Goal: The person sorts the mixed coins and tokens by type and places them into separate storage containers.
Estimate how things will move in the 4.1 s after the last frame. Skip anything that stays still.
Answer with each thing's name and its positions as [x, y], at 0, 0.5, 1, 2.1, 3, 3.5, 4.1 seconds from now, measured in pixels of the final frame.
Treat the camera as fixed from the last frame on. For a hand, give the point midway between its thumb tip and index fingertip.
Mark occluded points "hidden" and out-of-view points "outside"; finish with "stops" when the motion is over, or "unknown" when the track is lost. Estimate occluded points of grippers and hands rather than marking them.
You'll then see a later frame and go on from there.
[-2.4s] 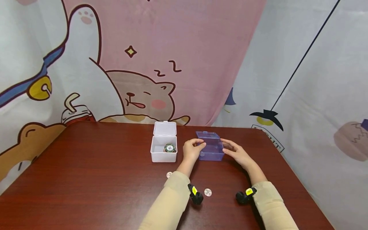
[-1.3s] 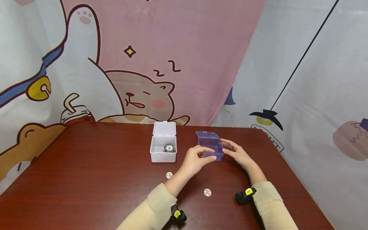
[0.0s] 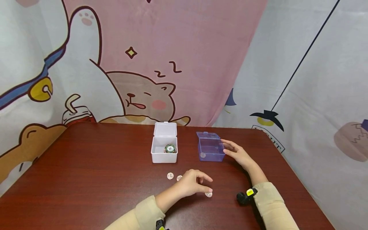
silver coin: [209, 194] [208, 193] [209, 194] [208, 195] [207, 174] [206, 161] [207, 149]
left hand: [216, 187] [215, 194] [214, 196] [213, 193] [210, 173] [209, 160] [210, 148]

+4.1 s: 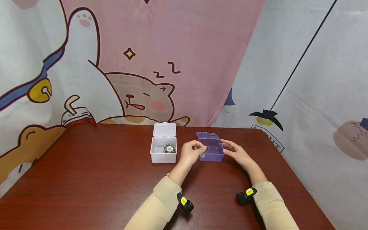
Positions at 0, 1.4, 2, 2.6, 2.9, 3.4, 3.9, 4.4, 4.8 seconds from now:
left hand: [209, 148] [209, 143] [209, 143] [210, 142] [212, 143] [212, 149] [206, 156] [198, 164] [192, 169]

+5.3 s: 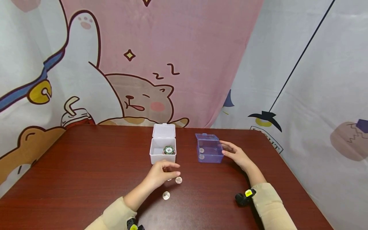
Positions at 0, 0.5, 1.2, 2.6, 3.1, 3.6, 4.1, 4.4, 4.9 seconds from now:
silver coin: [169, 179] [169, 178] [169, 177] [169, 177] [177, 178] [188, 171] [198, 160] [201, 155] [202, 149]
left hand: [184, 171] [177, 175] [175, 179] [174, 175] [182, 176] [192, 170] [202, 159] [205, 153] [206, 147]

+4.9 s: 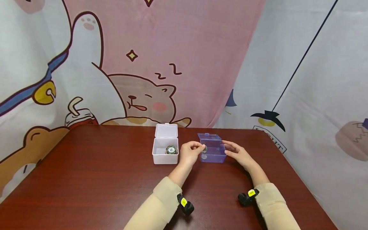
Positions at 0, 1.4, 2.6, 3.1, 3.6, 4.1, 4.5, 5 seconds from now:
left hand: [208, 147] [212, 144] [214, 144] [215, 147] [213, 151] [205, 159] [198, 165] [191, 171]

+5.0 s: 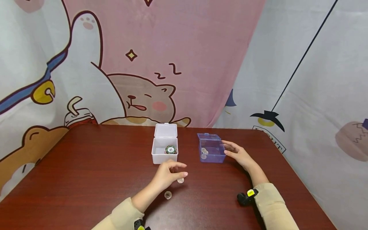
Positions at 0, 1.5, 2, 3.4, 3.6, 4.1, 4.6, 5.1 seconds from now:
silver coin: [181, 180] [180, 180] [180, 181] [196, 173] [198, 169] [201, 158] [204, 150] [206, 145]
left hand: [190, 171] [185, 183] [185, 180] [200, 171] [203, 167] [204, 157] [208, 147] [209, 143]

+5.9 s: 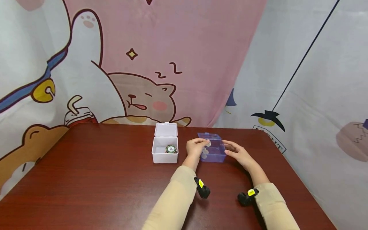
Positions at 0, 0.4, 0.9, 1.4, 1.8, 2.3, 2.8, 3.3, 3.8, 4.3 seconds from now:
silver coin: [208, 144] [208, 144] [206, 153] stops
left hand: [212, 141] [212, 142] [212, 142] [213, 143] [220, 145] [221, 150] [209, 153] [198, 164] [189, 171] [182, 184]

